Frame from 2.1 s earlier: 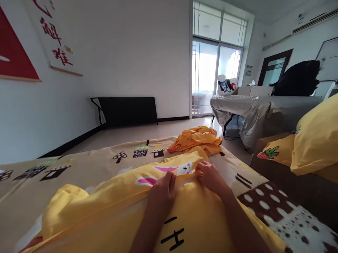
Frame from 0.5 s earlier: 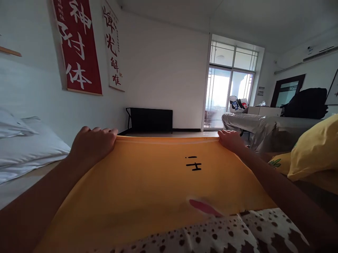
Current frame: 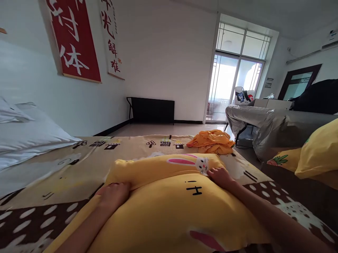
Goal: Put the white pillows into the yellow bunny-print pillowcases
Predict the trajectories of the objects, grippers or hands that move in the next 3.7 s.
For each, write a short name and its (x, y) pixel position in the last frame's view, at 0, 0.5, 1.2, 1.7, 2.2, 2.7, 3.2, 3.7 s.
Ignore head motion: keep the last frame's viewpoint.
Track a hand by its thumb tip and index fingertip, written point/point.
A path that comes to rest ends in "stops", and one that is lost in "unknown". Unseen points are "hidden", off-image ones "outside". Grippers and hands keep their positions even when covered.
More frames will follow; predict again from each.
pillow in yellow bunny-print pillowcase: (164, 209) (172, 204) (172, 204) (172, 201) (172, 201) (174, 202) (175, 203) (173, 205)
left hand: (124, 190)/(127, 192) (141, 168)/(147, 167) (130, 184)/(131, 176) (179, 186)/(182, 176) (141, 188)/(145, 185) (178, 176)/(179, 179) (176, 176)/(180, 178) (148, 176)/(145, 184)
right hand: (209, 175)/(210, 175) (208, 158)/(207, 160) (225, 178)/(223, 171) (193, 185)/(186, 174) (212, 174)/(208, 173) (194, 176)/(189, 177) (187, 175)/(185, 176) (209, 170)/(208, 176)

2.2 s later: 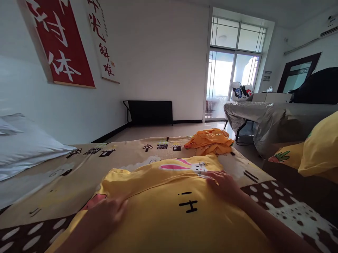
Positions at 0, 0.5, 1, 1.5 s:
left hand: (129, 202)/(135, 197) (170, 185)/(172, 188) (168, 184)/(174, 186) (137, 187)/(134, 196)
right hand: (208, 180)/(204, 178) (188, 184)/(183, 185) (181, 182)/(180, 183) (205, 175)/(205, 182)

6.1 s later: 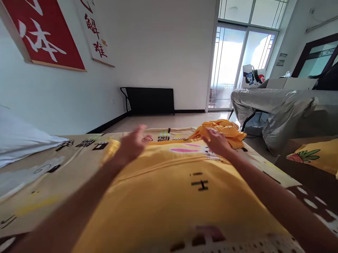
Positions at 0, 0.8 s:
pillow in yellow bunny-print pillowcase: (172, 193) (166, 205)
left hand: (148, 136)/(143, 129) (57, 252)/(74, 214)
right hand: (203, 137)/(205, 130) (253, 195)/(247, 184)

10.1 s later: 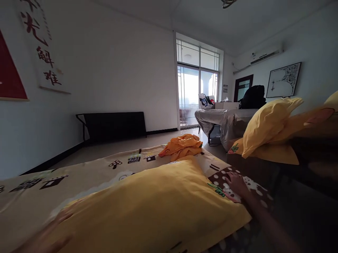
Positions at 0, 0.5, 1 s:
right hand: (226, 176)/(226, 172) (227, 170)/(227, 165) (147, 171)/(147, 169)

